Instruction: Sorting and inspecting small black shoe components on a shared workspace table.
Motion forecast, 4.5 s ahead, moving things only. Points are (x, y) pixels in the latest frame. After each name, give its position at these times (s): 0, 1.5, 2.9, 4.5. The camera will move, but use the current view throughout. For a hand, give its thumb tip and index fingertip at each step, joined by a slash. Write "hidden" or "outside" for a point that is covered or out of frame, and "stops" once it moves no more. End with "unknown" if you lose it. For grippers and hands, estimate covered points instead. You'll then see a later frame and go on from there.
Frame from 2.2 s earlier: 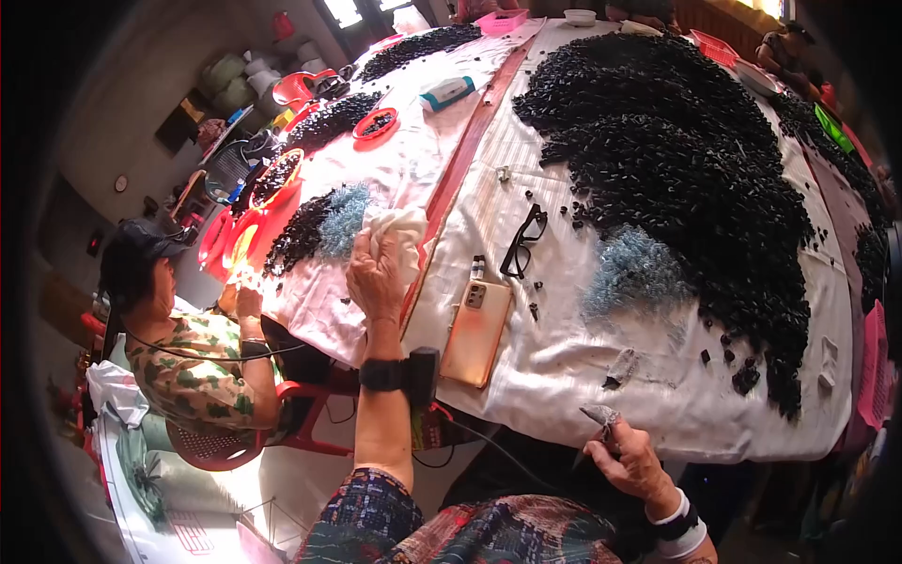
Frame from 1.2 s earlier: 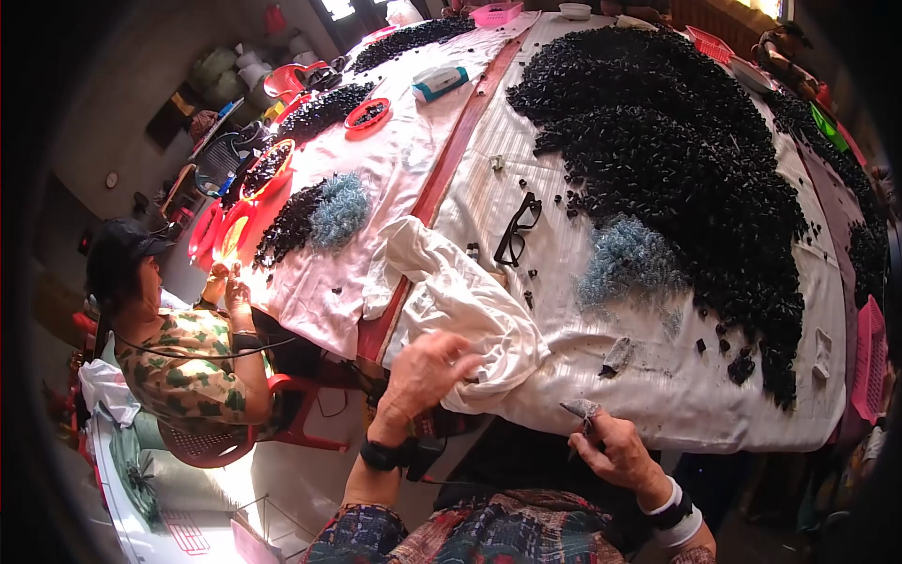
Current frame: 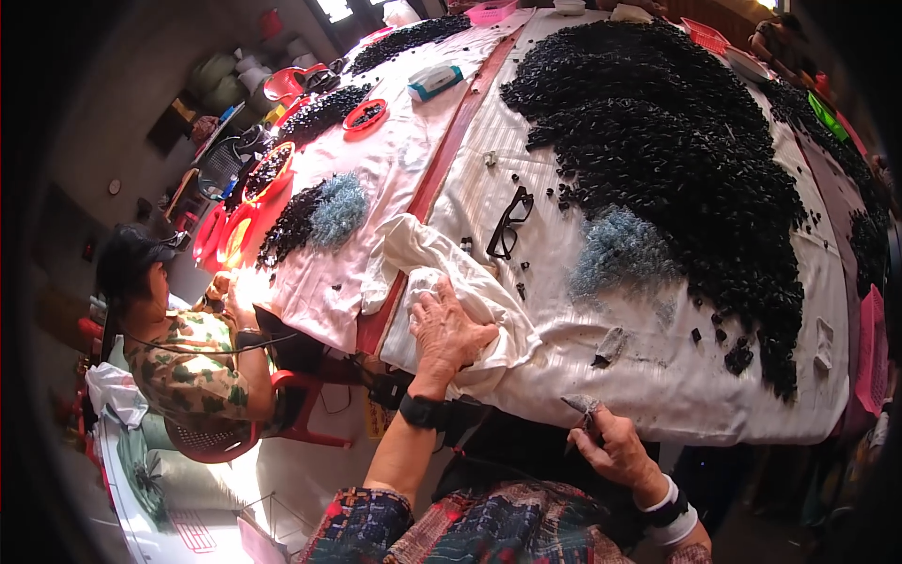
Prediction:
white cloth: (448, 299) (421, 292) (429, 305) (429, 305)
grey cloth finger sleeve with blade: (607, 347) (607, 347) (560, 377) hidden
left hand: (488, 329)/(439, 283) (465, 342)/(462, 306) (576, 359)/(578, 363) (492, 341)/(490, 326)
right hand: (573, 438)/(574, 410) (584, 425)/(591, 402) (575, 402)/(578, 373) (522, 374)/(526, 340)

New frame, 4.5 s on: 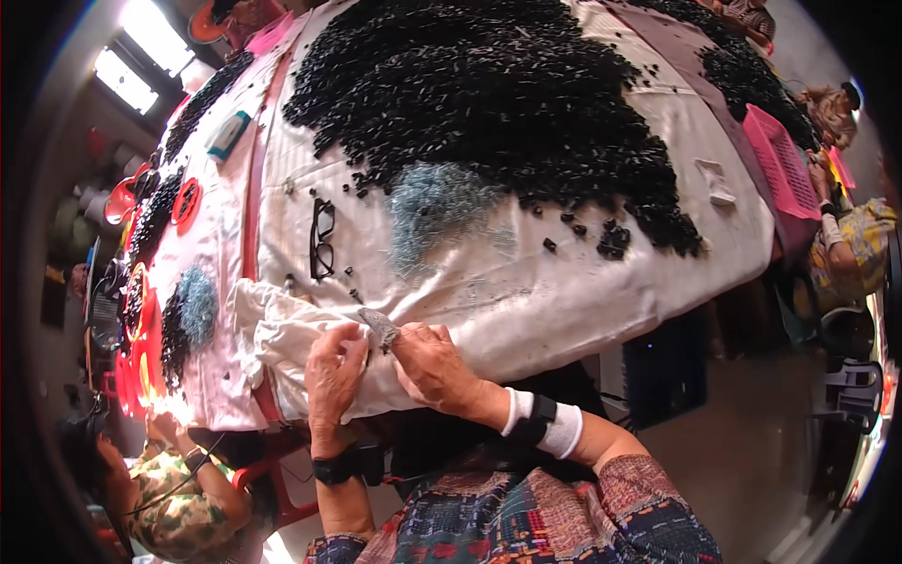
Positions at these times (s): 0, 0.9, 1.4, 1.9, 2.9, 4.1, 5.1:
left hand: (363, 345)/(356, 332) (359, 277)/(359, 271) (402, 306)/(402, 297) (417, 261)/(415, 260) (402, 220)/(407, 220) (338, 245)/(331, 235) (311, 260)/(298, 256)
right hand: (403, 363)/(386, 332) (524, 448)/(510, 414) (476, 383)/(470, 367) (501, 406)/(493, 390) (522, 400)/(502, 386) (478, 304)/(465, 283) (466, 295)/(460, 270)

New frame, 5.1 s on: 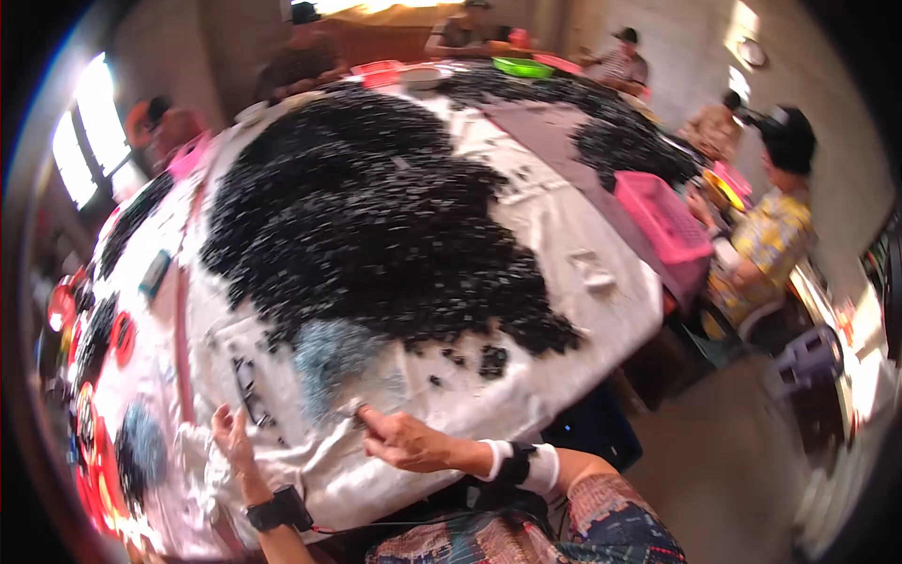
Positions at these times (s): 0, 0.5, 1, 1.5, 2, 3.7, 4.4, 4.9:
left hand: (235, 414)/(223, 409) (235, 438)/(222, 437) (225, 424)/(214, 430) (231, 425)/(217, 430) (237, 450)/(226, 450) (233, 482)/(224, 474) (210, 453)/(199, 443) (250, 461)/(245, 460)
right hand: (365, 444)/(356, 424) (400, 486)/(380, 473) (398, 530)/(394, 533) (410, 506)/(401, 507) (382, 516)/(351, 493) (381, 453)/(359, 417) (389, 452)/(366, 413) (378, 455)/(364, 427)

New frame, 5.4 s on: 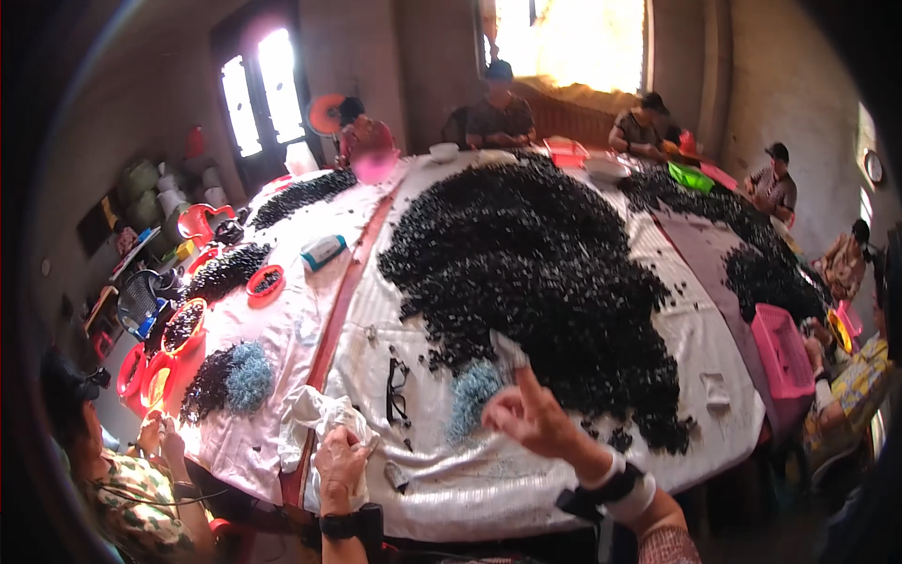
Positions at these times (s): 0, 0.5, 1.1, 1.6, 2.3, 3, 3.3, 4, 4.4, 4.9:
left hand: (369, 445)/(353, 444) (415, 467)/(400, 450) (425, 474)/(420, 471) (433, 473)/(424, 469) (350, 434)/(344, 432) (372, 441)/(363, 437) (375, 443)/(364, 437) (363, 402)/(338, 393) (346, 431)/(349, 431) (351, 397)/(353, 398)
right hand: (496, 414)/(508, 346) (496, 430)/(500, 371) (511, 427)/(512, 376) (520, 437)/(516, 394) (522, 441)/(518, 410) (520, 441)/(516, 409) (520, 443)/(516, 413) (533, 443)/(531, 402) (523, 458)/(518, 421) (521, 450)/(515, 416)

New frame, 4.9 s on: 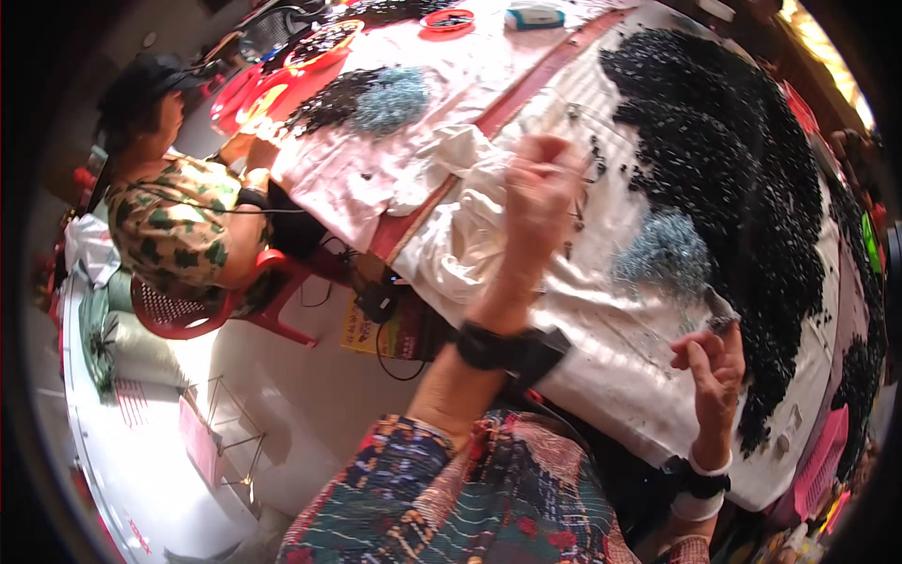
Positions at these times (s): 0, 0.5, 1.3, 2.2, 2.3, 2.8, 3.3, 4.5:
white plastic bowl: (722, 3) (722, 3) (722, 3) (747, 121) (746, 120) (743, 123) (559, 133) (518, 80)
black-framed eyeglasses: (578, 184) (578, 184) (578, 184) (578, 184) (578, 184) (578, 184) (578, 184) (554, 150)
left hand: (579, 155)/(577, 158) (649, 203)/(622, 162) (662, 134)/(628, 130) (738, 145)/(741, 132) (740, 142)/(738, 134) (738, 147)/(728, 137) (534, 167)/(520, 160) (475, 124)/(461, 121)
right hand: (693, 345)/(710, 305) (695, 345)/(718, 305) (752, 292)/(784, 275) (758, 295)/(767, 282) (754, 298)/(762, 285) (761, 296)/(778, 269) (650, 287)/(672, 242) (549, 204)/(547, 184)

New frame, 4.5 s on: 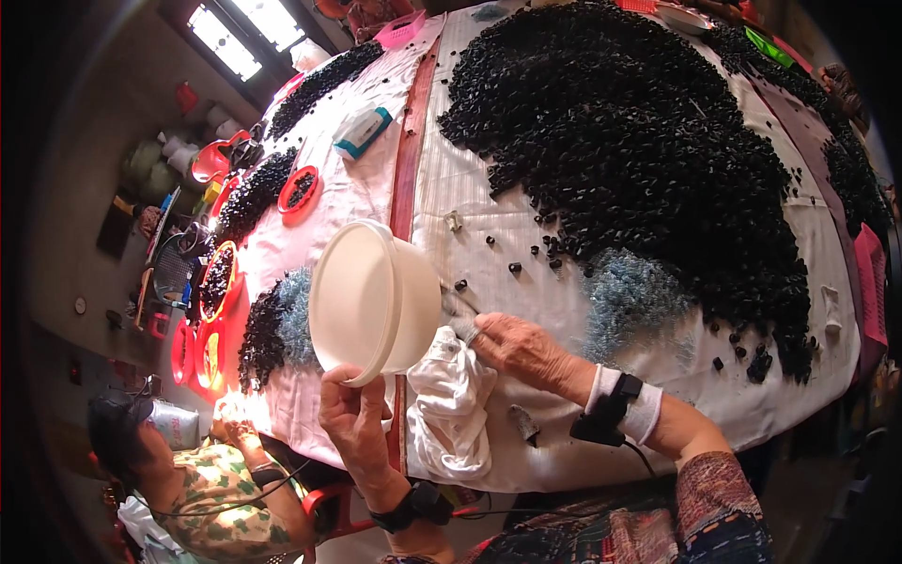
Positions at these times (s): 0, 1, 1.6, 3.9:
white plastic bowl: (374, 302) (410, 299) (500, 279) (501, 269)
black-framed eyeglasses: (458, 300) (474, 333) hidden (466, 329)
left hand: (374, 374)/(362, 374) (407, 372)/(392, 372) (510, 339)/(490, 337) unknown
right hand: (488, 349)/(474, 334) (524, 374)/(508, 353) (562, 372)/(555, 362) (690, 376)/(689, 351)

